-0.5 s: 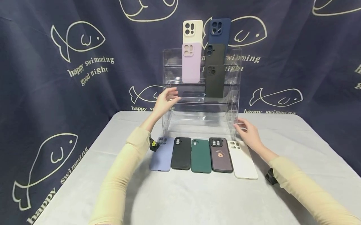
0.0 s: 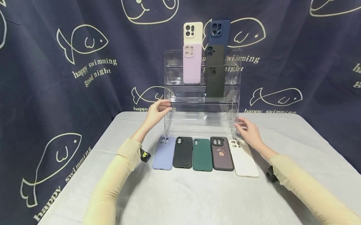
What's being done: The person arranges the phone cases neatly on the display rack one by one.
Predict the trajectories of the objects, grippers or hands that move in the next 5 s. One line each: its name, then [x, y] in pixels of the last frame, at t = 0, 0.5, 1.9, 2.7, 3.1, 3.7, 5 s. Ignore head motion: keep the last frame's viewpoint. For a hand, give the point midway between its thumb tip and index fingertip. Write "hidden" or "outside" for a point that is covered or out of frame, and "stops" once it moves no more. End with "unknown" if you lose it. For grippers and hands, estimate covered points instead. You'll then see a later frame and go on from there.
light blue phone case: [164, 153] [164, 153] [164, 153] [163, 158] [162, 157] [163, 152] [167, 129]
left hand: [174, 105] [164, 117] [164, 137] [164, 143] [163, 144] [164, 137] [164, 112]

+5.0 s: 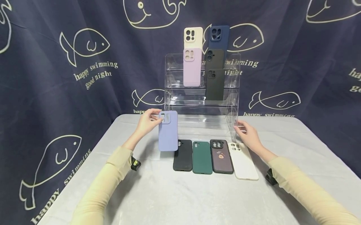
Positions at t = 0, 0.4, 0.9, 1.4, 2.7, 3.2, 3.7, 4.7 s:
light blue phone case: [168, 131] [172, 122] [177, 112] [181, 99] [188, 81] [190, 86] stops
left hand: [164, 115] [168, 106] [173, 95] [177, 83] [183, 67] [186, 71] [184, 76] [182, 95]

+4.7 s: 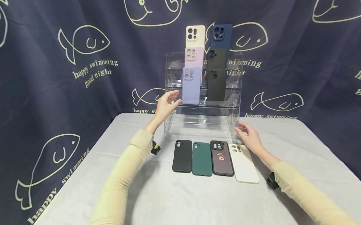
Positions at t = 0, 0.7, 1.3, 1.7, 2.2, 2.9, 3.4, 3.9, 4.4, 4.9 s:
black phone case with oval camera cutout: [182, 156] [182, 156] [182, 156] [182, 156] [182, 156] [181, 159] [182, 161] [181, 164] [181, 164] [182, 159]
left hand: [183, 95] [177, 110] [176, 123] [175, 130] [182, 140] [181, 146] [181, 145] [179, 150] [177, 150] [179, 144]

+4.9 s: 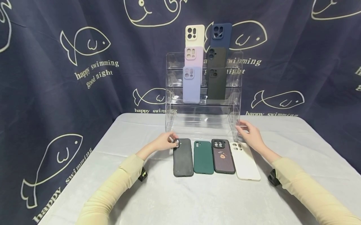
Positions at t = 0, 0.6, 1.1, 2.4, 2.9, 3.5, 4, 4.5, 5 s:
black phone case with oval camera cutout: [183, 157] [183, 147] [182, 137] [206, 100] [210, 97] [216, 102] stops
left hand: [180, 143] [181, 131] [180, 121] [201, 84] [208, 82] [213, 89] [212, 90] [206, 96] [201, 106]

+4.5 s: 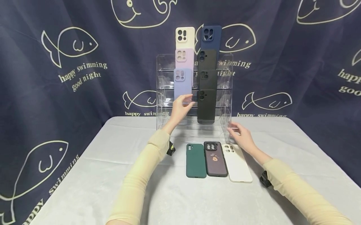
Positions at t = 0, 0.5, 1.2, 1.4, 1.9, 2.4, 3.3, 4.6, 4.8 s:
dark green phone case: [196, 161] [196, 161] [196, 161] [196, 161] [196, 161] [196, 161] [191, 166] stops
left hand: [197, 98] [193, 108] [192, 121] [191, 126] [189, 135] [191, 141] [191, 150] [189, 154] [188, 152]

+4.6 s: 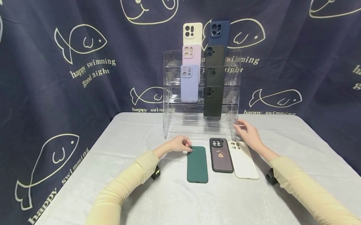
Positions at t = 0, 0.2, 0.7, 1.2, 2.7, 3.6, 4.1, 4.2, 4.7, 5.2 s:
dark green phone case: [197, 164] [197, 163] [195, 158] [194, 153] [191, 129] [189, 102] [187, 97] [187, 98] [189, 102] [189, 102]
left hand: [194, 150] [193, 148] [191, 143] [192, 137] [189, 113] [185, 87] [184, 84] [184, 85] [186, 89] [182, 90]

